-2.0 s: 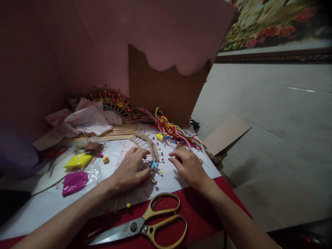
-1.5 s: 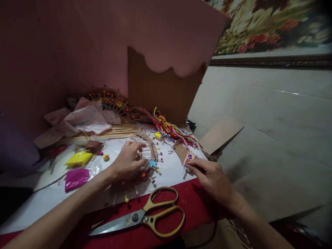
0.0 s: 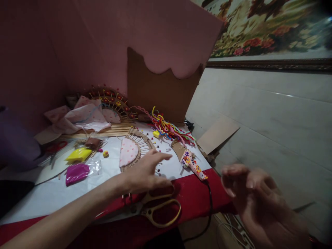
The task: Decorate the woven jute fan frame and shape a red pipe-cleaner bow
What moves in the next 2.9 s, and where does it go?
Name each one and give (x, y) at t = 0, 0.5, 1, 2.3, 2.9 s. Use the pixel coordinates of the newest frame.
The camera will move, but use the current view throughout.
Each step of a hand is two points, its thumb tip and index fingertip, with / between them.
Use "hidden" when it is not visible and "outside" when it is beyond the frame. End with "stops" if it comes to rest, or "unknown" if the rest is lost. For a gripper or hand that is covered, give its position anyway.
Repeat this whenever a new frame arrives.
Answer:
left hand: (168, 179)/(172, 158) (160, 143)/(158, 152) (155, 145)/(156, 141) (140, 139)/(140, 144) (135, 162)/(137, 164)
right hand: (253, 178)/(248, 189) (164, 152)/(162, 149) (164, 130)/(166, 140) (172, 136)/(158, 143) (158, 141)/(154, 147)

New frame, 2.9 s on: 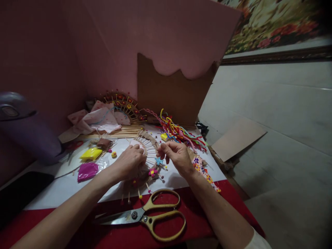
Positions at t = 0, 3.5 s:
left hand: (139, 164)/(142, 167) (148, 176)/(157, 174)
right hand: (161, 145)/(158, 151) (162, 180)/(163, 191)

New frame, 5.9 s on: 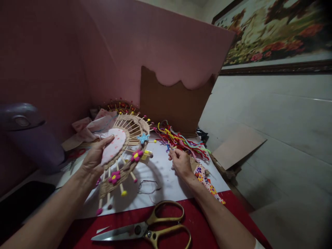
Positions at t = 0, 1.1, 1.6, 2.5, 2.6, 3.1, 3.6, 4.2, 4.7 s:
woven jute fan frame: (124, 147) (147, 147) (147, 146) (149, 151) (149, 152) (150, 154) (152, 159) (149, 170) (150, 171)
left hand: (118, 141)/(122, 138) (141, 154)/(137, 148) (141, 154)/(138, 149) (141, 157)/(140, 151) (141, 159)/(141, 152) (144, 160)/(143, 154) (145, 161)/(137, 177) (159, 154)/(164, 155) (161, 156)/(163, 159)
right hand: (169, 149)/(169, 156) (172, 149)/(173, 154) (172, 149)/(174, 156) (174, 145)/(170, 154) (174, 144)/(168, 154) (170, 149)/(169, 156) (169, 154)/(171, 160) (165, 161)/(167, 165) (163, 162)/(169, 165)

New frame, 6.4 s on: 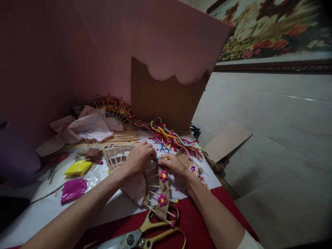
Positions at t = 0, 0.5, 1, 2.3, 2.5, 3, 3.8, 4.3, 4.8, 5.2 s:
left hand: (153, 155)/(155, 158) (155, 156)/(154, 160) (157, 159)/(154, 162) (157, 160)/(158, 161) (153, 156)/(155, 156) (153, 165)/(152, 167) (153, 164)/(153, 169) (145, 160)/(148, 164) (144, 163)/(149, 164) (145, 163)/(149, 166)
right hand: (159, 163)/(163, 166) (157, 164)/(159, 166) (156, 164)/(158, 166) (156, 163)/(158, 166) (157, 163)/(162, 166) (156, 162)/(162, 166) (156, 163)/(162, 168) (161, 151)/(158, 162) (163, 148)/(160, 161) (164, 147)/(159, 161)

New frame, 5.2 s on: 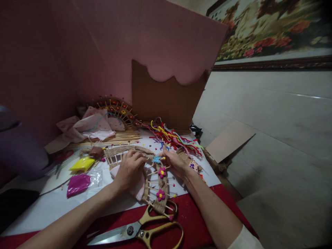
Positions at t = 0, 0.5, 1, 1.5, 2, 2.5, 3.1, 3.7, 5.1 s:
woven jute fan frame: (142, 172) (142, 172) (135, 169) stops
right hand: (163, 145)/(158, 159) (163, 143)/(157, 155) (164, 143)/(158, 153) (158, 153)/(160, 152) (159, 150)/(159, 152) (159, 150)/(159, 150) (159, 150)/(158, 149) stops

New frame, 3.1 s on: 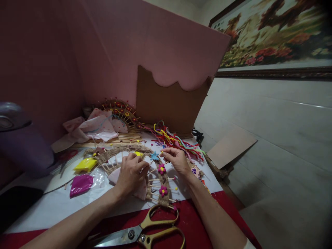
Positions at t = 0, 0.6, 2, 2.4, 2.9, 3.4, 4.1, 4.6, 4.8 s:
right hand: (162, 153)/(161, 152) (161, 152)/(160, 152) (160, 151)/(161, 153) (161, 151)/(161, 154) (160, 152)/(160, 150) (156, 157)/(157, 148) (156, 158)/(159, 149) (156, 157)/(159, 148) (158, 153)/(159, 149)

